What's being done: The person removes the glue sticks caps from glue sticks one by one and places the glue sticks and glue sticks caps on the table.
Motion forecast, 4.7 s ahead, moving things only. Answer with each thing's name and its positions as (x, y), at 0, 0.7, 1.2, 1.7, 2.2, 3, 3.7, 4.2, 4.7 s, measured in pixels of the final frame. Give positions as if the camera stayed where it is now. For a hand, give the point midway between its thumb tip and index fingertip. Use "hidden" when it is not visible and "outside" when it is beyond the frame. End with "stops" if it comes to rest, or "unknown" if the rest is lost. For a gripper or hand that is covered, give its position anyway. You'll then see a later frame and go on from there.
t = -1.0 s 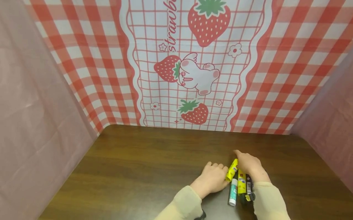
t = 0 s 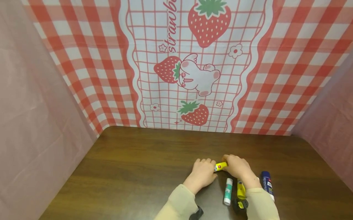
small yellow glue stick: (218, 167) (200, 160) (189, 150) (190, 151) (190, 151) (192, 150) stops
small yellow cap: (225, 164) (207, 159) (198, 148) (199, 149) (200, 150) (202, 149) stops
small green and white glue stick: (228, 193) (222, 190) (217, 188) (215, 187) (213, 186) (207, 183) stops
small white cap: (229, 182) (224, 180) (219, 177) (218, 176) (215, 175) (210, 173) stops
left hand: (217, 170) (200, 159) (192, 150) (192, 150) (193, 151) (195, 151) (197, 151) (198, 150) (199, 148)
right hand: (225, 166) (208, 160) (200, 148) (200, 148) (202, 148) stops

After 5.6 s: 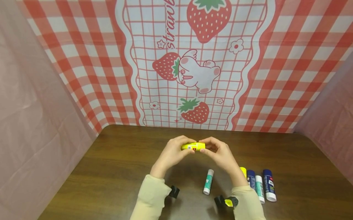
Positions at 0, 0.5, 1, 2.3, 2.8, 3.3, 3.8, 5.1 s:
small yellow glue stick: (191, 147) (190, 147) (140, 135) (154, 140) (156, 142) (159, 144) (162, 146) (172, 146)
small yellow cap: (202, 146) (202, 146) (256, 136) (225, 140) (213, 143) (201, 150) (199, 149) (180, 149)
left hand: (199, 146) (198, 146) (151, 134) (159, 133) (161, 137) (164, 140) (168, 141) (176, 141)
right hand: (203, 146) (203, 146) (255, 135) (228, 138) (216, 142) (204, 148) (201, 147) (183, 149)

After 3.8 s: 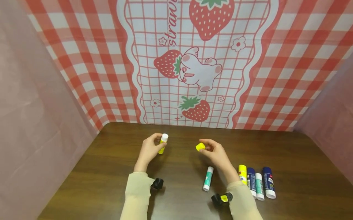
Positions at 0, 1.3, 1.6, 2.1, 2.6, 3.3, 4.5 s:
small yellow glue stick: (163, 144) (173, 144) stops
small yellow cap: (200, 147) (181, 147) stops
left hand: (168, 139) (177, 139) (177, 139) (177, 140) (176, 139) (178, 136) (210, 176)
right hand: (202, 145) (184, 147) (184, 147) (184, 148) (184, 148) (186, 142) (215, 169)

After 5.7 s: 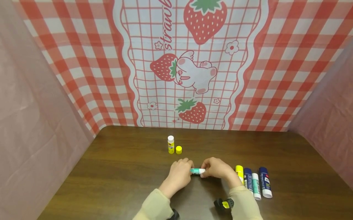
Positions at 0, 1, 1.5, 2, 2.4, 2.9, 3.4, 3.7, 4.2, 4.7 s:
small green and white glue stick: (195, 171) (190, 157) (187, 154) (185, 154) (183, 152) (174, 151) (170, 151) stops
small white cap: (202, 171) (199, 155) (206, 152) (200, 154) (196, 156) (187, 155) (182, 157) stops
left hand: (194, 170) (195, 158) (191, 156) (189, 155) (187, 151) (178, 151) (174, 151) (173, 151) (173, 153) (172, 163)
right hand: (205, 172) (199, 156) (205, 153) (200, 155) (197, 156) (188, 156) (184, 157) (184, 157) (182, 157) (186, 158)

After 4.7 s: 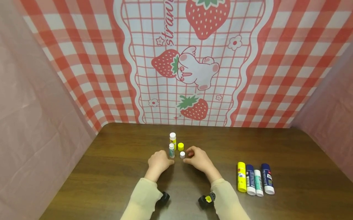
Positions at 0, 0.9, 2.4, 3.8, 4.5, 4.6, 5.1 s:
large yellow glue stick: (242, 178) (242, 178) (239, 178) (210, 159) (207, 159) (203, 159) (193, 149)
large yellow cap: (241, 165) (241, 165) (239, 166) (220, 156) (215, 156) (212, 156) (201, 148)
dark blue glue stick with white base: (250, 180) (250, 180) (250, 180) (231, 180) (230, 180) (222, 176) (222, 176)
left hand: (174, 161) (218, 181) (239, 182) (210, 158) (207, 158) (204, 159) (196, 151)
right hand: (189, 155) (231, 154) (240, 160) (219, 158) (215, 156) (212, 156) (200, 148)

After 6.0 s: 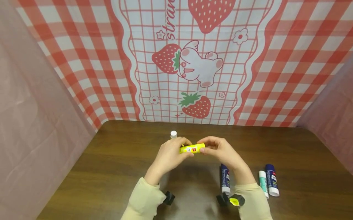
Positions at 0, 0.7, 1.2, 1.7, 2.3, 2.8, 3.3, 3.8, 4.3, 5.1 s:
large yellow glue stick: (190, 149) (191, 149) (190, 149) (189, 149) (188, 149) (174, 146) (178, 148) (176, 146) (170, 152) (170, 158)
large yellow cap: (201, 147) (202, 146) (201, 147) (200, 147) (200, 147) (199, 147) (198, 148) (193, 152) (189, 159) (186, 166)
left hand: (195, 150) (195, 150) (195, 150) (194, 149) (193, 150) (180, 148) (182, 149) (179, 147) (175, 150) (174, 154)

